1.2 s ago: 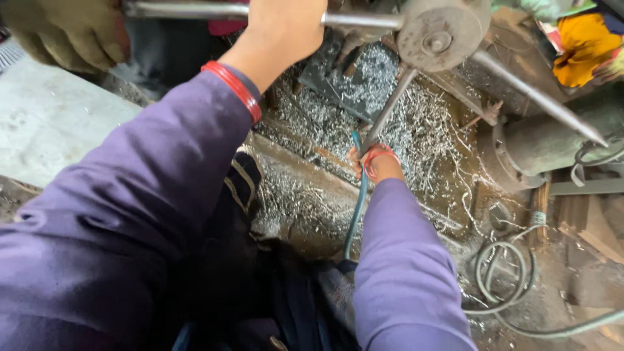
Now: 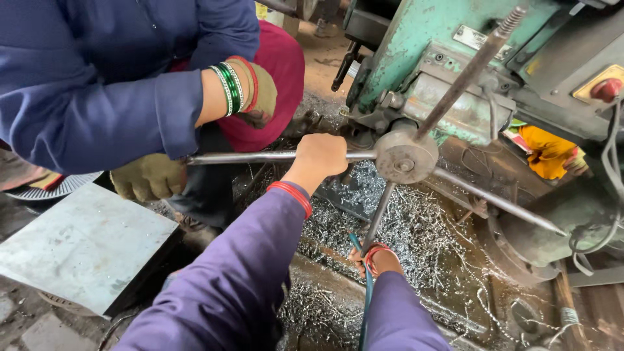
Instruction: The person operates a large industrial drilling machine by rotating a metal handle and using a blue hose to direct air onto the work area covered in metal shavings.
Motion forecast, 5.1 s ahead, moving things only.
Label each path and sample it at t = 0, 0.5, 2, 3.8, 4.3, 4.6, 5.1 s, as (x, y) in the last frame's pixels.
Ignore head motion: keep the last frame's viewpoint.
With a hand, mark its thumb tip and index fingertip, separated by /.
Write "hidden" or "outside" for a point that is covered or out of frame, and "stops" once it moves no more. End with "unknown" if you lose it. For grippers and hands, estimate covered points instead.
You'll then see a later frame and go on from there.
four-spoke metal feed handle: (406, 157) (405, 150) (402, 147) stops
left hand: (342, 161)/(335, 156) (344, 159)/(334, 152) (296, 164)/(294, 157) (296, 165)/(294, 169) (293, 163)/(291, 169) (294, 157)/(290, 161) (280, 149)/(284, 148)

